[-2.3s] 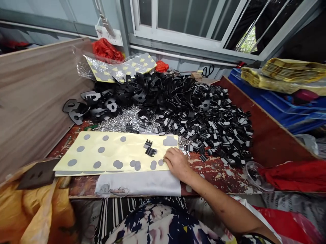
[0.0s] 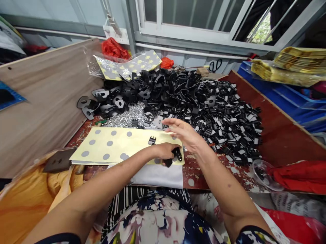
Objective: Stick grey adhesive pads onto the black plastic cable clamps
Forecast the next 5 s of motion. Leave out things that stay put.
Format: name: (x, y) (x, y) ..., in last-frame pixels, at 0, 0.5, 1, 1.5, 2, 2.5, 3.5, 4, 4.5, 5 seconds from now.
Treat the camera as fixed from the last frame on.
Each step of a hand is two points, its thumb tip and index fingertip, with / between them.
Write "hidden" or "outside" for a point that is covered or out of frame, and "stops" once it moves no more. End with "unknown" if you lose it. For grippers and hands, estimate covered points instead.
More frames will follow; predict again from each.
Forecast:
yellow backing sheet with grey dots: (127, 145) (127, 145) (127, 145) (127, 145) (127, 145) (127, 145) (122, 138) (164, 83) (134, 150) hidden
black plastic cable clamp: (173, 156) (156, 146) (155, 150) (155, 151) (153, 153) (158, 156) hidden hidden hidden hidden
grey adhesive pad: (159, 123) (161, 153) (157, 156) (156, 157) (156, 161) (159, 163) hidden hidden hidden hidden
left hand: (175, 158)/(181, 150) (148, 135)/(157, 133) (148, 139)/(158, 137) (155, 151)/(157, 138) (160, 152)/(152, 146) (157, 165)/(156, 146) (122, 179)/(129, 170) (132, 173)/(136, 167) unknown
right hand: (169, 129)/(166, 122) (168, 149)/(170, 144) (164, 150)/(166, 146) (164, 152)/(164, 148) (165, 154)/(161, 147) (158, 155)/(161, 151) (137, 136)/(137, 138) (182, 82)/(174, 80) (142, 163)/(143, 162) (206, 170)/(201, 164)

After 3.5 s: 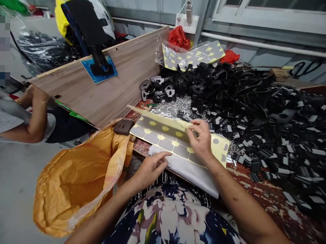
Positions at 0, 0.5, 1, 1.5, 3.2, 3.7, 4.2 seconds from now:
yellow backing sheet with grey dots: (176, 126) (249, 81) (184, 141) hidden hidden hidden hidden
left hand: (167, 162)/(172, 157) (178, 161)/(179, 156) unknown
right hand: (188, 128)/(187, 131) (274, 85)/(259, 80) (191, 156)/(190, 156) (276, 201)/(264, 189) unknown

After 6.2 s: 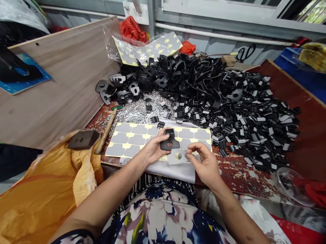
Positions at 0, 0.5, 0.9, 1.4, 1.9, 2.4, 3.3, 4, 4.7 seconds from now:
black plastic cable clamp: (170, 140) (173, 146) (172, 145) (170, 149) (108, 57) (118, 68) stops
grey adhesive pad: (178, 157) (172, 151) (171, 151) (171, 157) (143, 110) (118, 68) stops
black plastic cable clamp: hidden hidden hidden hidden (209, 94) (182, 109) (155, 135) (165, 141) (168, 142)
left hand: (171, 136)/(171, 130) (164, 134)/(173, 135) (165, 134)/(171, 135) (176, 151)/(171, 139) (107, 83)/(99, 71) (162, 129)/(166, 127) (157, 134)/(153, 126) (161, 132)/(166, 130) (162, 133)/(167, 130)
right hand: (187, 156)/(188, 151) (181, 149)/(182, 146) (181, 149)/(180, 146) (179, 151)/(186, 135) (210, 100)/(206, 98) (188, 114)/(184, 115) (182, 147)/(179, 146) (178, 145)/(180, 140) (177, 143)/(177, 141)

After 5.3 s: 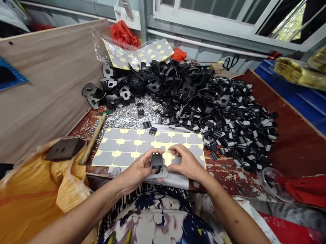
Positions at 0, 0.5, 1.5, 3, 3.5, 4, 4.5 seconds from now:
black plastic cable clamp: (157, 165) (85, 110) stops
grey adhesive pad: (157, 172) (84, 110) stops
black plastic cable clamp: hidden (175, 118) (146, 133) (153, 145) (156, 159) hidden hidden
grey adhesive pad: (163, 138) (163, 138) (162, 138) (155, 152) (155, 167) hidden hidden
black plastic cable clamp: hidden hidden hidden hidden hidden (177, 127) (151, 140)
left hand: (161, 172)/(164, 154) (139, 123)/(135, 105) (148, 134)/(143, 128) (158, 145)/(154, 135) (159, 163)/(159, 147) (153, 136)/(153, 115) (155, 142)/(154, 131)
right hand: (168, 162)/(170, 150) (180, 120)/(174, 120) (173, 142)/(168, 144) (164, 146)/(163, 145) (164, 157)/(164, 147) (180, 132)/(177, 131) (155, 168)/(149, 168)

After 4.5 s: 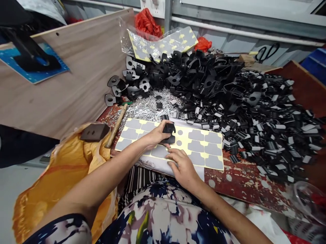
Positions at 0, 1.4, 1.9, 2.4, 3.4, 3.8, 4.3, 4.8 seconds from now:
yellow sheet of grey pads: (169, 142) (169, 142) (169, 142) (169, 142) (169, 142) (169, 142) (186, 143) (188, 145)
black plastic cable clamp: (169, 134) (174, 140) (173, 140) (169, 143) (158, 147) (132, 51) hidden hidden
grey adhesive pad: (159, 152) (173, 146) (173, 146) (171, 150) (158, 154) hidden hidden hidden
left hand: (173, 136)/(172, 125) (171, 129)/(177, 129) (177, 140)/(176, 130) (176, 143)/(171, 135) (165, 147)/(163, 145) (162, 115)/(163, 110) (178, 135)/(184, 129) (175, 124)/(180, 123)
right hand: (171, 161)/(165, 160) (184, 142)/(185, 143) (183, 143)/(183, 143) (175, 147)/(180, 137) (181, 151)/(179, 144) (185, 154)/(189, 137) (198, 146)/(198, 143) (192, 115)/(185, 114)

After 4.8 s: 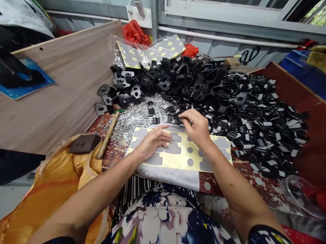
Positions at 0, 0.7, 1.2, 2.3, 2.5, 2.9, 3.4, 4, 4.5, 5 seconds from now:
black plastic cable clamp: (179, 117) (163, 137) (171, 145) (170, 148) (167, 149) (172, 147) (159, 148) (157, 149) (121, 66) hidden
grey adhesive pad: (173, 148) (171, 163) (173, 152) (172, 154) (170, 156) (172, 154) (161, 152) (157, 155) hidden hidden
black plastic cable clamp: hidden hidden hidden hidden hidden hidden hidden hidden (227, 108) (213, 97)
left hand: (165, 130)/(171, 129) (168, 137)/(163, 127) (169, 135)/(174, 135) (176, 149)/(170, 139) (174, 150)/(168, 138) (174, 150)/(173, 143) (163, 147)/(160, 142) (163, 149)/(160, 143) unknown
right hand: (182, 119)/(175, 120) (186, 162)/(180, 167) (183, 149)/(186, 147) (180, 152)/(177, 145) (176, 152)/(183, 140) (181, 149)/(182, 148) (184, 155)/(180, 155) (180, 159)/(177, 156) (226, 114)/(219, 111) (216, 100)/(225, 93)

